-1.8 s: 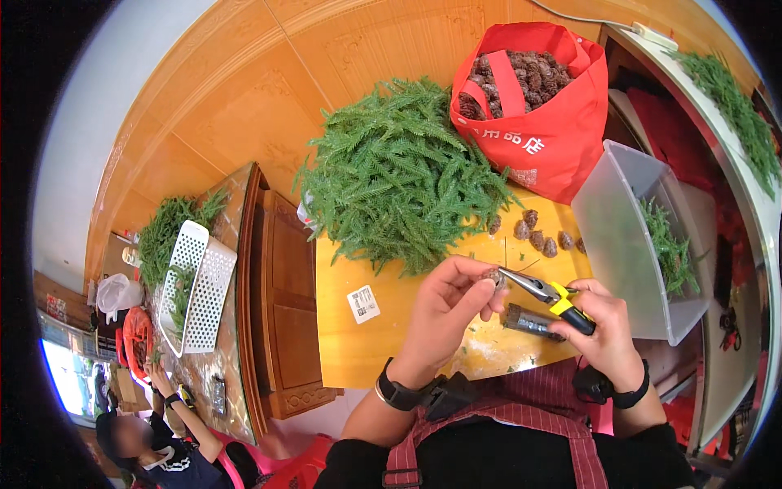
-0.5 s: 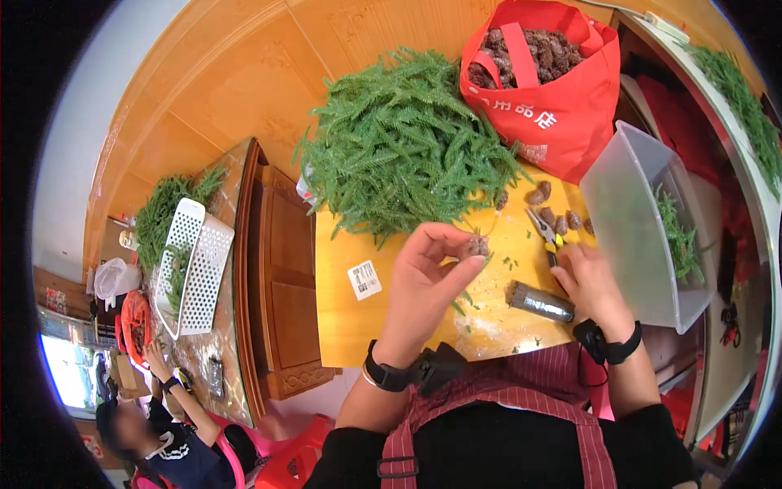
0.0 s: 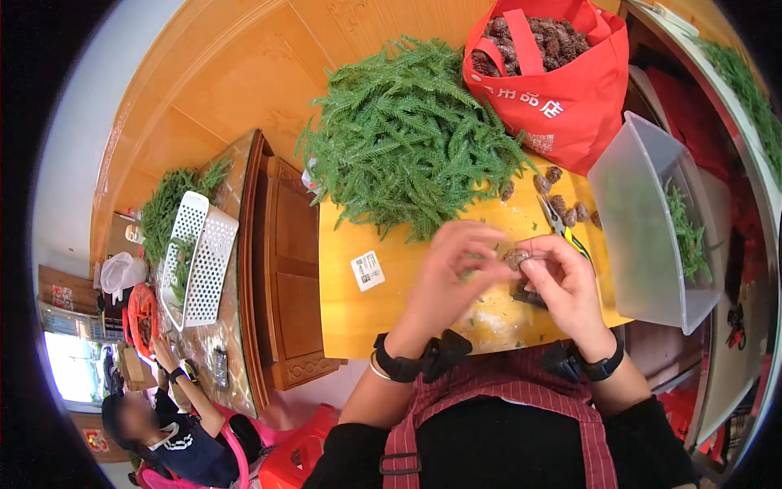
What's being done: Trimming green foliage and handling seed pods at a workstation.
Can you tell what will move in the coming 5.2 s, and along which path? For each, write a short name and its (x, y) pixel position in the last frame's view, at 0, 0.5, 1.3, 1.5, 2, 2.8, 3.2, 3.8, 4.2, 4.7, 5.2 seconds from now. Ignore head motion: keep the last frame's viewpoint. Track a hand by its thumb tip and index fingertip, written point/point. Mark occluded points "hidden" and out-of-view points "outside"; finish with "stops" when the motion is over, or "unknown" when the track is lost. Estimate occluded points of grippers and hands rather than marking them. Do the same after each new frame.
small brown pine cone with wire: (517, 259) (528, 272) (553, 282) (553, 297) (553, 284) (528, 270) (525, 265) (525, 261) (521, 261) (519, 270) (511, 295)
green fir sprig: hidden (465, 257) (508, 258) (510, 253) (513, 256) (509, 257) (512, 252) (511, 251) (512, 249) (513, 262) (510, 285)
left hand: (496, 267)/(493, 233) (448, 256)/(438, 231) (488, 275)/(464, 213) (503, 281)/(486, 224) (504, 279)/(497, 237) (498, 268)/(497, 252) (502, 263)/(501, 248) (504, 266)/(502, 245) (502, 263)/(501, 243) (516, 281)/(506, 261) (516, 295)/(509, 280)
right hand: (532, 264)/(522, 248) (541, 263)/(530, 256) (579, 275)/(551, 265) (587, 297)/(551, 277) (576, 285)/(557, 266) (519, 278)/(536, 265) (512, 284)/(536, 260) (522, 273)/(535, 253) (522, 277)/(533, 257) (520, 287)/(543, 260) (541, 267)/(525, 226)

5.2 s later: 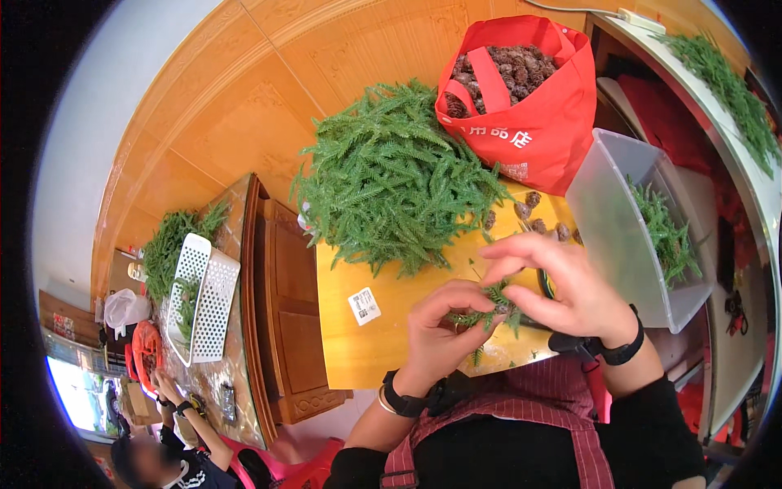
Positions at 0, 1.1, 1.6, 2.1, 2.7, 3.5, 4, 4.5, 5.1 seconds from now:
yellow and black needle-nose pliers: (544, 252) (544, 252) (544, 252) (544, 252) (542, 257) (541, 259) (550, 298) (537, 319) (548, 312)
small brown pine cone with wire: (492, 317) (469, 325) (462, 327) hidden hidden (455, 316) (453, 328) (454, 338) hidden
green fir sprig: (491, 308) (500, 323) (498, 322) (493, 294) (474, 257) (469, 317) (468, 336) (471, 349) (474, 342)
left hand: (498, 316)/(489, 304) (501, 330)/(495, 318) (498, 333)/(495, 319) (495, 311)/(487, 298) (486, 290)/(483, 279) (453, 305)/(443, 290) (457, 319)/(453, 300) (466, 335)/(465, 316) (464, 349)/(468, 308)
right hand: (514, 289)/(494, 255) (519, 315)/(523, 301) (513, 315)/(512, 297) (506, 288)/(512, 271) (501, 273)/(510, 236) (561, 282)/(565, 270) (561, 327)/(569, 319) (546, 342)/(563, 328) (553, 327)/(570, 315)

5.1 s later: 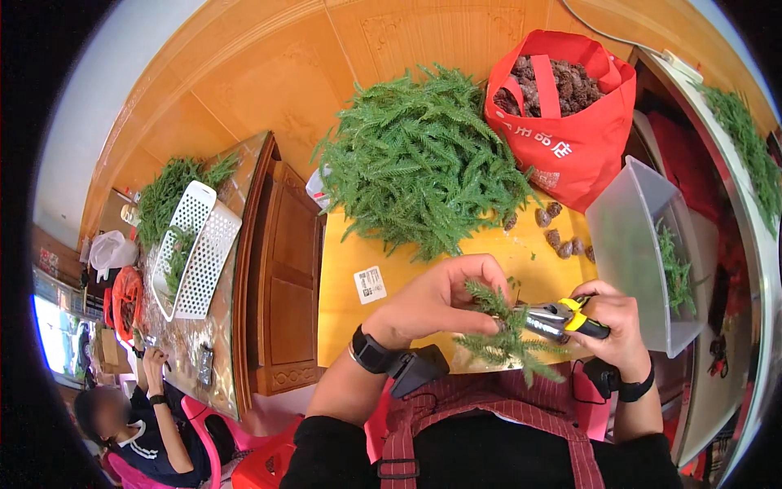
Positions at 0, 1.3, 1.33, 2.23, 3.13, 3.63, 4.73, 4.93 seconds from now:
yellow and black needle-nose pliers: (567, 317) (571, 303) (571, 304) (569, 291) (571, 305) (564, 300) stops
green fir sprig: (503, 334) (501, 317) (500, 318) (497, 296) (491, 316) (491, 280) (497, 280) (487, 289)
left hand: (494, 339)/(500, 299) (495, 305)/(502, 277) (495, 305)/(501, 277) (498, 281)/(493, 262) (501, 302)/(495, 283) (494, 278)/(488, 269) (499, 271)/(500, 264) (501, 277)/(499, 269)

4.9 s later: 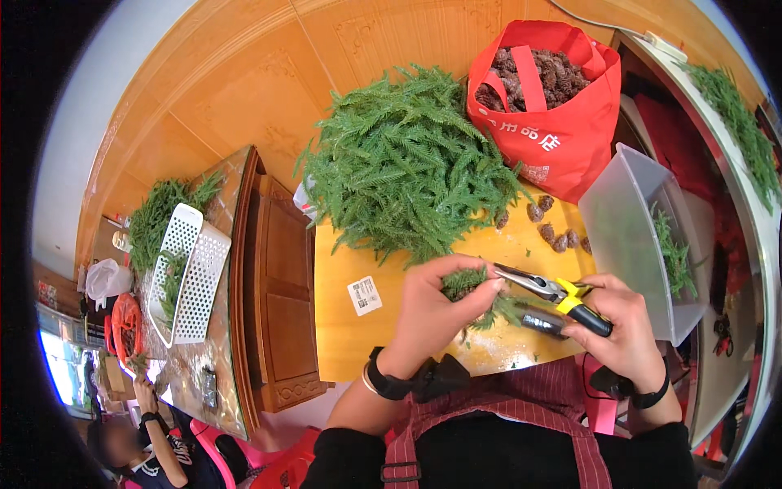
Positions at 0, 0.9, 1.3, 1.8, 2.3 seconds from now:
right hand: (567, 331)/(588, 316) (560, 329)/(582, 317) (556, 332)/(570, 309) (553, 332)/(578, 312) (564, 327)/(577, 315)

